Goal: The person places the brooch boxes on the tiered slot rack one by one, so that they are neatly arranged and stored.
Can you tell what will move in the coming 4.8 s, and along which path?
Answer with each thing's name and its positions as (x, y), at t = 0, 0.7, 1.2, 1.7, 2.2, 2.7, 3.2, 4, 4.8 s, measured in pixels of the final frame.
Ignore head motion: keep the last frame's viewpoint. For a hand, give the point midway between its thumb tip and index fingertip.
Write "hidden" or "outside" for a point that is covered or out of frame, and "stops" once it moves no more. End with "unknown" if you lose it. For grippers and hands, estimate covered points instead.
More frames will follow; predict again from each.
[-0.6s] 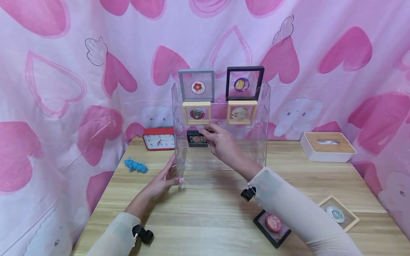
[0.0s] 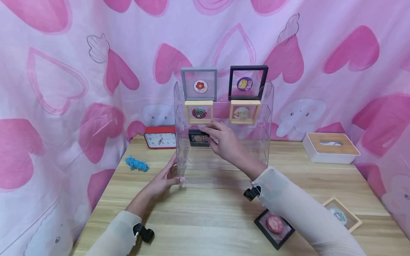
small pale pink box with purple brooch: hidden (281, 199) (281, 199) (281, 199) (281, 200) (283, 197) (286, 186) (265, 154) (241, 136)
right hand: (203, 134) (236, 139) (274, 154) (274, 182) (274, 192) (280, 189) (286, 177) (274, 150) (247, 135)

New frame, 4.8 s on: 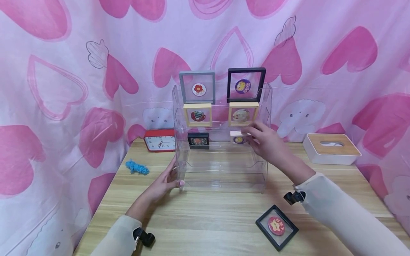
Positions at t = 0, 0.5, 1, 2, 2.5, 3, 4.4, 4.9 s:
black box with pink brooch: (277, 228) (277, 228) (277, 228) (277, 228) (277, 228) (278, 227) (231, 166) (211, 155)
right hand: (246, 137) (245, 137) (254, 139) (275, 194) (271, 213) (271, 214) (238, 160) (217, 152)

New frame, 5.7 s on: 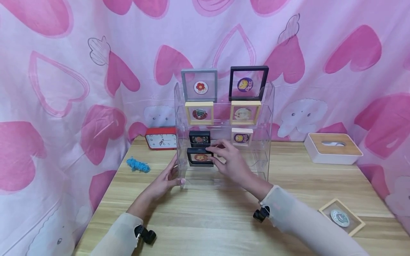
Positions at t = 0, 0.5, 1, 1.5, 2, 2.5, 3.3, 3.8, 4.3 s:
tan box with pale green brooch: (341, 218) (341, 218) (341, 218) (341, 218) (340, 218) (334, 206) (286, 164) (247, 152) (242, 157)
right hand: (209, 155) (247, 155) (301, 171) (332, 202) (334, 204) (334, 192) (299, 158) (259, 147) (251, 153)

